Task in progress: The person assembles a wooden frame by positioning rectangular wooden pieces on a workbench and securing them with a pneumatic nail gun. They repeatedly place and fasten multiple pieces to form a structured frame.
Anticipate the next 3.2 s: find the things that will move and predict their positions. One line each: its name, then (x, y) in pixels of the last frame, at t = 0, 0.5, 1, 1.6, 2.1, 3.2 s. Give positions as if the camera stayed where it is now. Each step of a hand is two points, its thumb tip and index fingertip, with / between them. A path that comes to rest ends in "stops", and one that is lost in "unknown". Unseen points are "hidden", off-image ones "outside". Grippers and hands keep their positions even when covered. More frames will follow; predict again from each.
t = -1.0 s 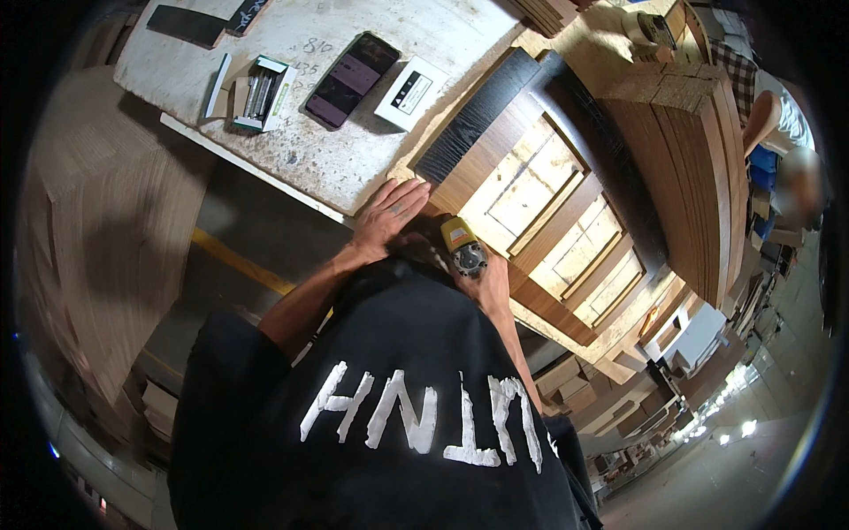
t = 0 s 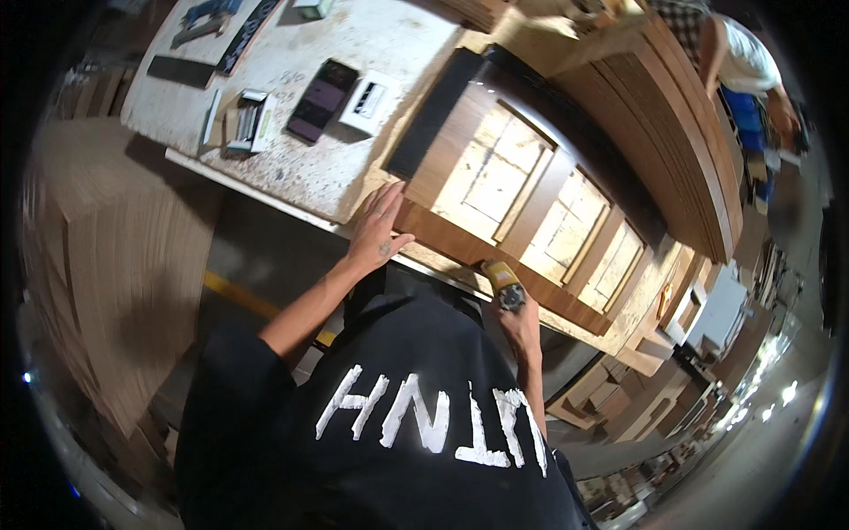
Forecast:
yellow pneumatic nail gun: (504, 284) (624, 335) (651, 319) (649, 326) stops
brown wooden frame with three openings: (537, 212) (537, 212) (544, 207) (546, 226) (648, 233) (544, 224)
left hand: (411, 235)/(401, 189) (477, 203)/(461, 177) (518, 196)/(503, 161) (544, 175)/(503, 156) (626, 171)/(589, 144) (492, 260)/(461, 260)
right hand: (496, 305)/(505, 286) (598, 333)/(604, 330) (626, 295)/(635, 295) (626, 269)/(635, 270) (692, 321)/(689, 304) (619, 285)/(627, 280)

